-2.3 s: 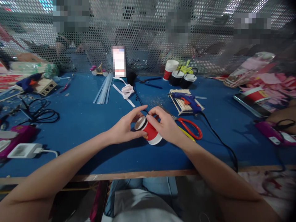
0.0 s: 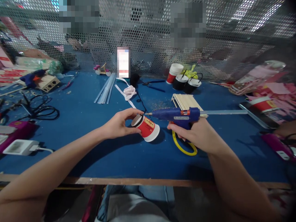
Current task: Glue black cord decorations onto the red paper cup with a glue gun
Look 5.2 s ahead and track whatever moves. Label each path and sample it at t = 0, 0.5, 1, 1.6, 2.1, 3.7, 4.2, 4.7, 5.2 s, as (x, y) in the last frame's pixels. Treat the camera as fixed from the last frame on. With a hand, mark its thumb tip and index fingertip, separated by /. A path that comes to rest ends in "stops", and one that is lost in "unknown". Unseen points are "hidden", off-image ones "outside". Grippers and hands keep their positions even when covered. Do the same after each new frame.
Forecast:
blue glue gun: (180, 116) (175, 120) (176, 120) (176, 121) (175, 123) (175, 124) (175, 122) (175, 123) (188, 106)
right hand: (169, 125)/(171, 130) (168, 127)/(167, 128) (168, 128)/(167, 130) (172, 128)/(167, 130) (171, 130)/(166, 131) (173, 130)/(164, 131) (171, 132)/(164, 131) (172, 130)/(166, 130) (178, 116)/(180, 117)

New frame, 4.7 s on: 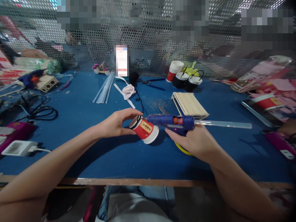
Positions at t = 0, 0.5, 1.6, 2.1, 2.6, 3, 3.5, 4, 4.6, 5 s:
red paper cup: (144, 129) (144, 128) (145, 132) (146, 132) (150, 136) (151, 136) (148, 136) (150, 135) (151, 138) (151, 139)
blue glue gun: (174, 122) (187, 105) (193, 105) stops
black cord: (141, 102) (140, 102) (139, 105) (147, 100) (146, 102) (144, 102) stops
left hand: (136, 133)/(143, 115) (136, 133)/(143, 114) (139, 136)/(147, 119) (139, 136)/(147, 115) (142, 140)/(150, 120) (143, 141)/(149, 120) (146, 139)/(145, 120) (145, 143)/(147, 121) (144, 145)/(152, 124) (143, 146)/(149, 126)
right hand: (171, 130)/(165, 130) (177, 116)/(179, 116) (147, 107)/(144, 119) (151, 106)/(154, 110) (147, 109)/(152, 113) (145, 111)/(150, 115) (144, 112)/(147, 116) (146, 114)/(151, 118) (145, 115)/(150, 120) (143, 113)/(146, 116)

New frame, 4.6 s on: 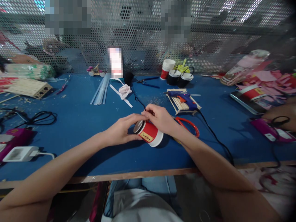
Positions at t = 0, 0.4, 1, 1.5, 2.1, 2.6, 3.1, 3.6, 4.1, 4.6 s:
red paper cup: (149, 133) (149, 134) (147, 126) (146, 124) (143, 121) stops
blue glue gun: (185, 99) (185, 99) (184, 95) (184, 93) (173, 102) (168, 112) (166, 117) (164, 120) (166, 116) (167, 116)
left hand: (143, 139)/(149, 120) (143, 141)/(147, 122) (140, 130)/(144, 116) (138, 129)/(143, 114) (135, 125)/(140, 110) stops
right hand: (143, 112)/(147, 116) (140, 110)/(143, 113) (184, 98)/(186, 98) (185, 102)/(191, 95) (166, 115)/(163, 114) (162, 119)/(161, 119) (163, 123)/(160, 123) (161, 125)/(162, 126) (163, 122)/(164, 124) (163, 122)/(163, 122)

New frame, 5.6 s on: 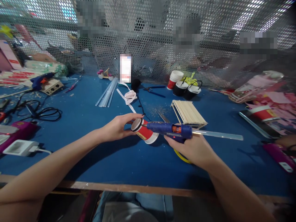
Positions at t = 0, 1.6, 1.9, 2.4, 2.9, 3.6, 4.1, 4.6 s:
red paper cup: (145, 131) (148, 133) (148, 134) (150, 139) (151, 141) (149, 143) (150, 143) (152, 146)
blue glue gun: (172, 129) (194, 114) stops
black cord: (141, 107) (140, 109) (143, 105) (148, 106) (145, 110) stops
left hand: (137, 133)/(143, 117) (138, 135)/(147, 123) (138, 136)/(147, 124) (141, 143)/(149, 125) (141, 143)/(149, 128) (147, 148)/(146, 129) (144, 149)/(148, 127) (143, 152)/(151, 129)

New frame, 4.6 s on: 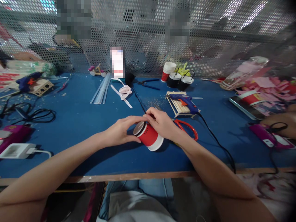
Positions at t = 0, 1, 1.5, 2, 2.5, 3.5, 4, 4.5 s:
red paper cup: (149, 136) (146, 129) (147, 129) (146, 126) (143, 123) stops
blue glue gun: (186, 102) (186, 102) (184, 99) (178, 106) (169, 116) (166, 123) (166, 124) (167, 125)
black cord: (141, 103) (136, 103) (137, 103) (136, 102) stops
left hand: (141, 143)/(147, 120) (137, 132)/(144, 120) (139, 135)/(145, 120) (138, 133)/(143, 117) (134, 128)/(139, 113) stops
right hand: (145, 115)/(148, 119) (178, 88)/(178, 92) (185, 105)/(187, 106) unknown

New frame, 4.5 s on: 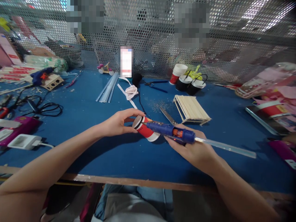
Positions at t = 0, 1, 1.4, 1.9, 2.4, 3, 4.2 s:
red paper cup: (146, 129) (147, 130) (146, 129) (147, 129) (146, 125) (147, 130) (150, 136)
blue glue gun: (174, 132) (177, 127) (174, 130) (174, 130) (198, 107) (191, 101) (199, 109)
black cord: (141, 103) (141, 102) (141, 103) (141, 103) (140, 101) (139, 103) (154, 98)
left hand: (138, 132)/(145, 117) (138, 133)/(146, 117) (138, 132)/(145, 116) (138, 132)/(145, 116) (137, 130)/(143, 113) (137, 135)/(145, 118) (141, 139)/(146, 122)
right hand: (167, 137)/(169, 138) (170, 135)/(167, 133) (169, 136)/(168, 137) (168, 136)/(169, 137) (185, 116)/(189, 119) (190, 103)/(193, 105) (161, 108)/(160, 113)

